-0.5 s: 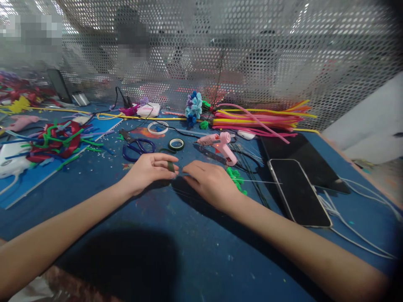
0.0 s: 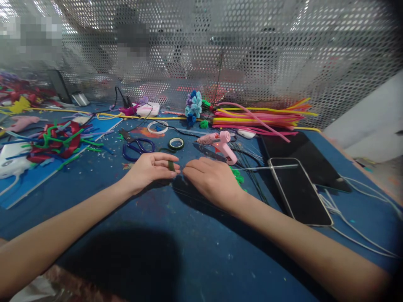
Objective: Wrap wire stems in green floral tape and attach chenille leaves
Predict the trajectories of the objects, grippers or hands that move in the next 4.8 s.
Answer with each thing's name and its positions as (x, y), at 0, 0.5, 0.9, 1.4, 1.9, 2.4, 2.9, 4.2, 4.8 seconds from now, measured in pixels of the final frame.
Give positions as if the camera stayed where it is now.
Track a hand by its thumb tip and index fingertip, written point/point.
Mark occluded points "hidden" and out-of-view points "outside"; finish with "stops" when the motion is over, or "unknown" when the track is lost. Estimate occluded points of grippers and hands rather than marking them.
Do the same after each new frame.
thin silver wire stem: (242, 169) (240, 170) (235, 164) (239, 167) (240, 165) (241, 162) (242, 166) (246, 193) (194, 155)
left hand: (177, 175)/(178, 161) (179, 174)/(179, 163) (179, 175)/(180, 163) (178, 171)/(178, 162) (173, 168)/(177, 162) (179, 172)/(177, 162) (181, 174)/(177, 161) (180, 173)/(170, 159) (169, 161)/(161, 156)
right hand: (188, 173)/(187, 175) (187, 174)/(184, 173) (185, 174)/(184, 175) (190, 171)/(188, 173) (192, 169)/(189, 172) (188, 171)/(189, 173) (185, 175)/(186, 178) (183, 172)/(182, 178) (176, 182)/(176, 178)

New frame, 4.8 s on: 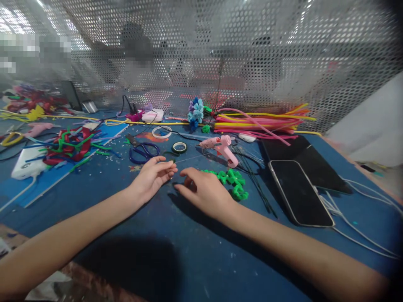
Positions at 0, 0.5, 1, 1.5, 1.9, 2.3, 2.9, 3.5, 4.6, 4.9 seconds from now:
thin silver wire stem: (196, 158) (204, 146) (210, 129) (221, 147) (221, 141) (201, 124) (199, 150) (237, 159) (205, 190) (210, 157)
green floral tape roll: (179, 148) (179, 149) (183, 148) (188, 147) (189, 145) (192, 144) (188, 145) (181, 135) (172, 122) (176, 124)
left hand: (173, 163)/(166, 159) (190, 177)/(180, 171) (203, 181)/(191, 172) (227, 185)/(213, 169) (231, 185)/(218, 169) (222, 163)/(206, 152) (212, 174)/(219, 173) (192, 142)/(195, 130) unknown
right hand: (180, 183)/(180, 179) (186, 164)/(192, 178) (198, 169)/(202, 178) (216, 174)/(224, 184) (225, 173)/(232, 185) (222, 160)/(226, 173) (220, 174)/(228, 178) (275, 173)/(280, 183) (247, 195)/(258, 200) (250, 182)/(261, 191)

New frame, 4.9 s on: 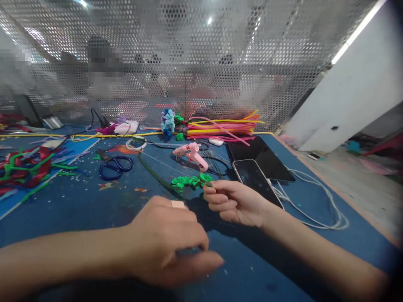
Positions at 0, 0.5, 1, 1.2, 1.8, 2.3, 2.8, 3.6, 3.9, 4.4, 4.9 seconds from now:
thin silver wire stem: (173, 169) (158, 179) (168, 171) (160, 175) (162, 175) (153, 182) (157, 181) (159, 177) (159, 174) (148, 175) (144, 179)
left hand: (212, 232)/(200, 235) (197, 197)/(200, 195) (196, 189)/(198, 190) (195, 187)/(195, 190) (197, 191)/(196, 194) (201, 197)/(200, 189) (198, 188)/(196, 196) (196, 187)/(197, 191) (196, 186)/(196, 193) (183, 186)/(177, 187) (186, 185)/(187, 185)
right hand: (209, 187)/(218, 194) (201, 198)/(209, 204) (198, 189)/(202, 199) (198, 187)/(199, 197) (201, 194)/(204, 197) (204, 191)/(206, 197) (203, 195)/(203, 202) (198, 186)/(200, 199) (198, 187)/(201, 198) (208, 182)/(207, 188) (206, 185)/(202, 184)

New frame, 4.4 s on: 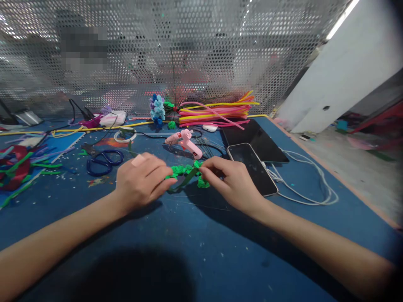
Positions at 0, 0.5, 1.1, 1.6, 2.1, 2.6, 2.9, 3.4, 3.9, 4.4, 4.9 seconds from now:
thin silver wire stem: (135, 168) (131, 172) (131, 173) (130, 173) (125, 172) (125, 172) (125, 173) (124, 173) (125, 171) (126, 172) (150, 161)
left hand: (175, 176)/(169, 177) (178, 175)/(180, 174) (177, 173)/(180, 174) (180, 175)/(183, 173) (180, 176)/(184, 175) (180, 175)/(182, 177) (181, 177)/(184, 174) (180, 177)/(182, 177) (178, 175)/(182, 174) (195, 183)/(196, 175) (195, 181)/(192, 187)
right hand: (201, 170)/(201, 176) (199, 174)/(196, 173) (197, 179)/(192, 177) (195, 172)/(193, 177) (194, 176)/(190, 178) (193, 175)/(190, 179) (195, 175)/(192, 178) (194, 180)/(189, 179) (196, 176)/(193, 179) (193, 176)/(190, 178) (193, 175)/(191, 177)

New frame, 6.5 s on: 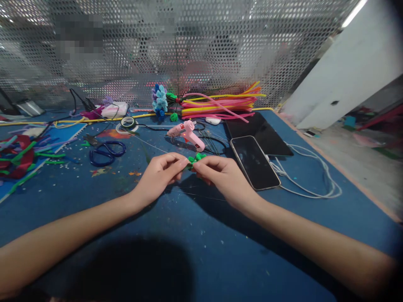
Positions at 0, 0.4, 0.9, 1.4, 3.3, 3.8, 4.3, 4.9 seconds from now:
thin silver wire stem: (156, 148) (151, 153) (155, 150) (155, 154) (163, 153) (156, 157) (169, 155) (163, 155)
green floral tape roll: (128, 122) (128, 123) (128, 123) (128, 123) (124, 131) (111, 144) (130, 133) (134, 128)
left hand: (190, 160)/(191, 167) (193, 164)/(192, 169) (192, 167)/(192, 170) (193, 167)/(185, 176) (201, 188)/(198, 189) (190, 175)/(188, 176) (211, 177)/(206, 180) (206, 174)/(201, 178)
right hand: (193, 164)/(196, 175) (194, 166)/(194, 170) (191, 164)/(194, 177) (197, 173)/(194, 173) unknown

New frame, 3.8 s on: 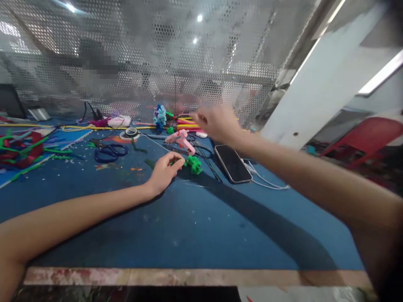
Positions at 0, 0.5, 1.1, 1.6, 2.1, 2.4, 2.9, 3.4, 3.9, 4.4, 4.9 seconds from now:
thin silver wire stem: (161, 146) (170, 145) (166, 146) (165, 148) (176, 139) (166, 130) (167, 146) (161, 125) (178, 126) (169, 131) (169, 150)
green floral tape roll: (131, 132) (146, 125) (148, 123) (155, 122) (157, 124) (156, 123) (156, 124) (156, 125) (156, 126) stops
left hand: (184, 160)/(183, 162) (200, 162)/(196, 166) (196, 160)/(192, 165) (195, 160)/(193, 167) (196, 160)/(195, 166) (195, 160)/(194, 164) (196, 161)/(196, 164) stops
right hand: (203, 115)/(201, 128) (213, 170)/(211, 162) (202, 164)/(201, 173) (197, 164)/(196, 167) (198, 161)/(199, 174) (196, 163)/(194, 172) (195, 167)/(203, 170) (194, 167)/(202, 171) (195, 165)/(196, 171) (196, 164)/(195, 169) (196, 165)/(203, 168)

